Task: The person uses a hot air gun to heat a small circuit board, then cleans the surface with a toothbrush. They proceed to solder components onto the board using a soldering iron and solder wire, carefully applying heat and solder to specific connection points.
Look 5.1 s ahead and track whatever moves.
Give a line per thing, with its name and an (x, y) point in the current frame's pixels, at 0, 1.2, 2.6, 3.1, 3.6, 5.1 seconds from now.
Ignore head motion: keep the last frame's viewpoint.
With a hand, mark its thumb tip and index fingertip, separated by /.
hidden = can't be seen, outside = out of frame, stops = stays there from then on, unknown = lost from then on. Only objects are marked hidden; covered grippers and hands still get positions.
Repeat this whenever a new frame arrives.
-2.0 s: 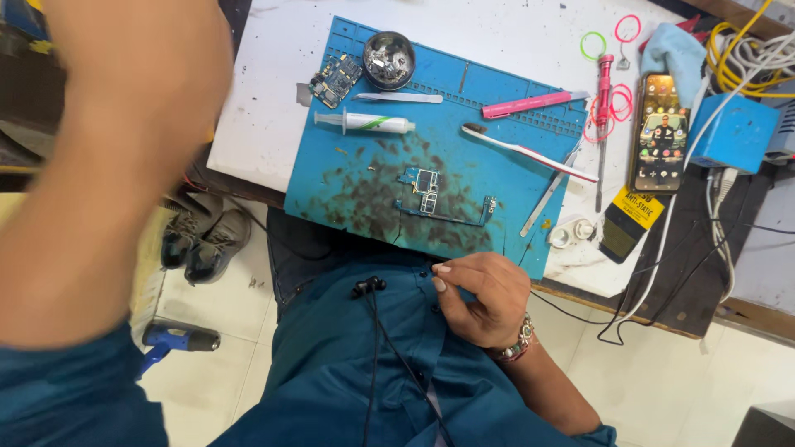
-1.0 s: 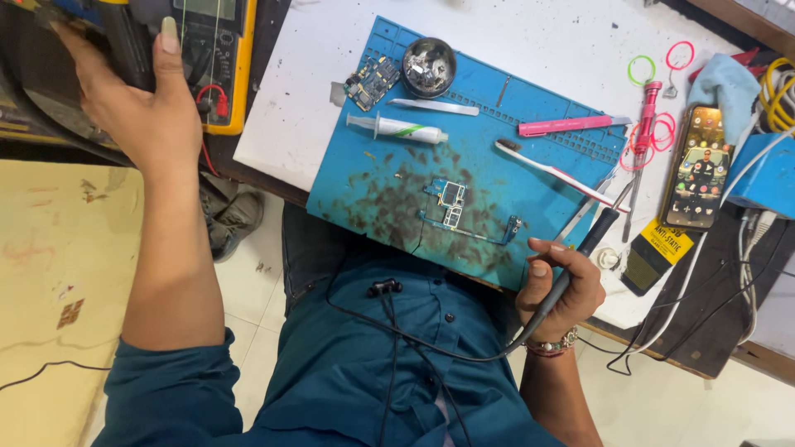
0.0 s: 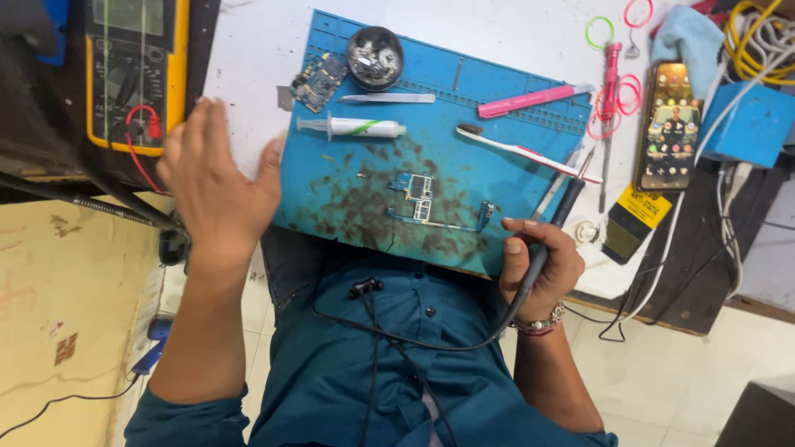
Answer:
black soldering iron: (554, 227) (492, 207) (497, 236) (492, 232) (491, 231) (498, 232)
small blue circuit board with metal frames: (420, 199) (420, 194) (437, 178) stops
red and white toothbrush: (528, 153) (526, 163) (579, 105) stops
left hand: (275, 143)/(218, 102) (394, 183)/(389, 166) (426, 209)/(435, 140) (427, 210)/(436, 141) (429, 211)/(436, 140) (425, 200)/(424, 138)
right hand: (513, 235)/(530, 225) (461, 215)/(471, 207) (480, 211)/(489, 211) (474, 209)/(483, 210) (474, 209)/(483, 209) (481, 212)/(491, 209)

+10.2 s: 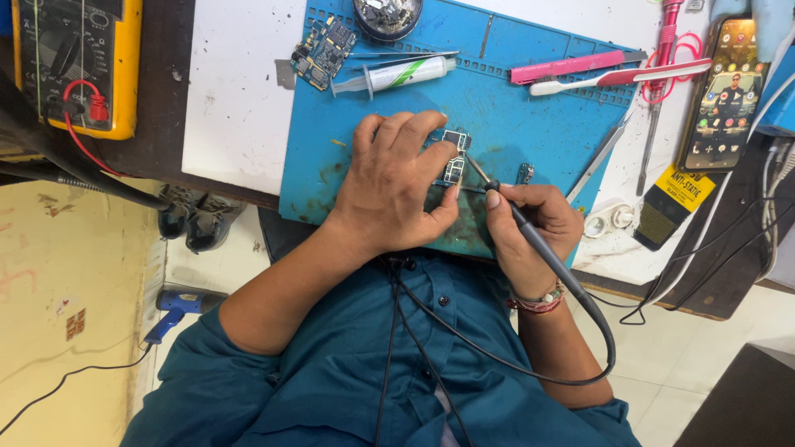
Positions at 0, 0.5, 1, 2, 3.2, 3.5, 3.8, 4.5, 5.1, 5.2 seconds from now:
black soldering iron: (514, 214) (514, 214) (516, 214) (516, 215) (518, 215) (541, 217) (550, 210) (464, 26) (450, 21) (452, 20)
right hand: (496, 192)/(504, 192) (496, 191)/(505, 191) (496, 192)/(504, 191) (496, 192)/(504, 192) (501, 194)/(508, 193) (521, 185)/(530, 184) (529, 168)/(536, 177) (414, 4)/(414, 3) outside outside/(403, 2)

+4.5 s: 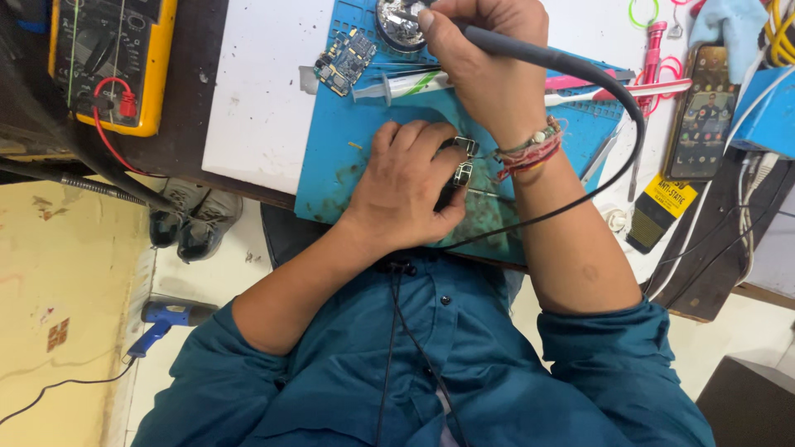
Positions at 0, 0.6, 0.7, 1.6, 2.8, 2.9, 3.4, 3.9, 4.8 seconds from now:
black soldering iron: (475, 35) (462, 30) (464, 29) (528, 216) stops
right hand: (429, 13)/(428, 13) (413, 8)/(413, 8) (416, 5)/(418, 11) (504, 190)/(515, 191) stops

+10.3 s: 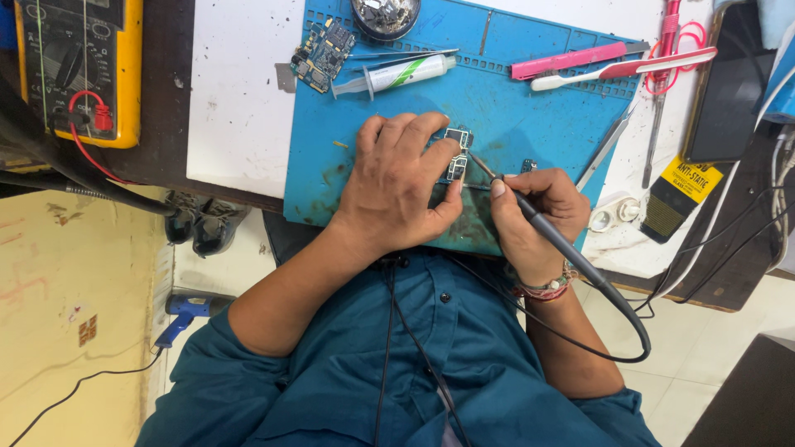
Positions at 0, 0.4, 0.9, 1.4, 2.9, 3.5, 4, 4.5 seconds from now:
black soldering iron: (525, 206) (524, 206) (526, 207) (527, 210) (527, 208) (548, 211) (569, 216) (578, 220)
small blue circuit board with metal frames: (457, 153) (457, 153) (458, 153) (456, 153) (458, 153) (457, 154) (469, 158) (481, 163)
left hand: (456, 185)/(451, 147) (456, 186)/(450, 148) (457, 185)/(451, 147) (456, 186)/(452, 147) (457, 185)/(452, 148) (461, 182)/(440, 139) (456, 189)/(490, 148) (483, 188)/(470, 134)
right hand: (500, 182)/(511, 186) (500, 182)/(512, 185) (502, 182)/(514, 186) (501, 183)/(514, 189) (501, 180)/(513, 185) (526, 180)/(538, 181) (558, 183)/(568, 182) (571, 188)/(579, 186)

